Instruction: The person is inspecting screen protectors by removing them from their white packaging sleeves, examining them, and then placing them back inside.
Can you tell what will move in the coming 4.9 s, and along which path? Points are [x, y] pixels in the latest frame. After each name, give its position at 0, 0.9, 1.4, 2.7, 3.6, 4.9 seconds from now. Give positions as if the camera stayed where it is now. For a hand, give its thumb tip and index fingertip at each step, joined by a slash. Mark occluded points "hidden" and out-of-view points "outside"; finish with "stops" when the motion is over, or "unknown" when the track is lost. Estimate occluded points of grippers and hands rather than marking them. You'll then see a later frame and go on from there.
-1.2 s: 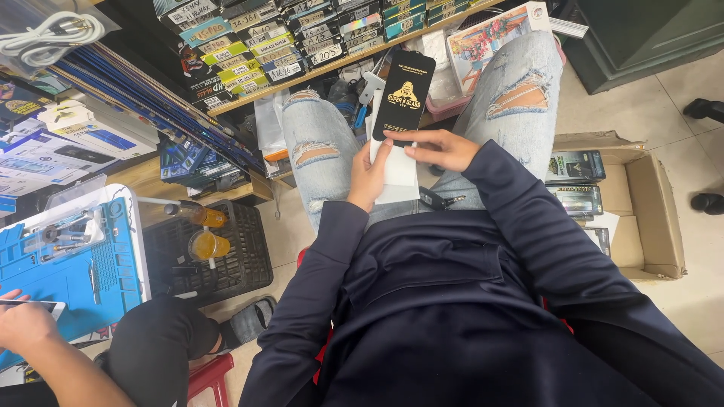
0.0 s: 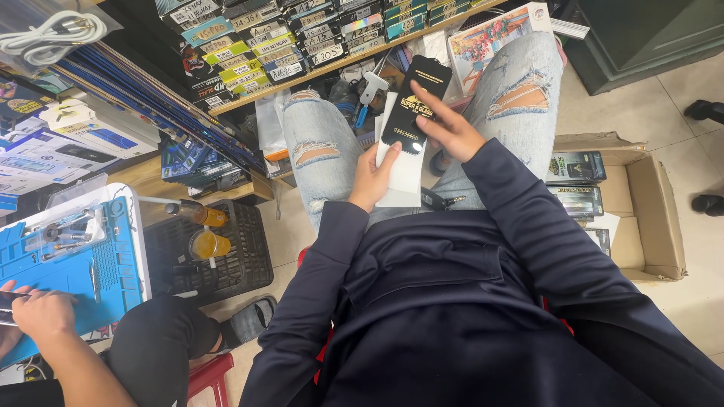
black screen protector with gold logo: [416, 105] [426, 110] [425, 112] [419, 103] [403, 97] [417, 103]
right hand: [418, 118]/[413, 85] [435, 98]/[422, 86] [426, 111]/[427, 73] [434, 99]/[418, 95] [409, 137]/[398, 111] [447, 88]/[441, 63]

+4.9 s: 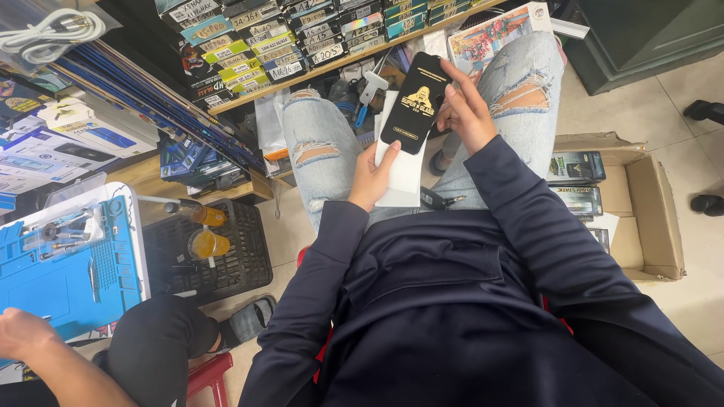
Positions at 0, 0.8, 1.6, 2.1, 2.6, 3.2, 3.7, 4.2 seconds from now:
right hand: [448, 87]/[442, 63] [409, 146]/[390, 128] [445, 90]/[444, 62] [408, 149]/[396, 118] [424, 113]/[410, 110] [420, 112]/[418, 76] [403, 156]/[383, 134] [436, 93]/[418, 81]

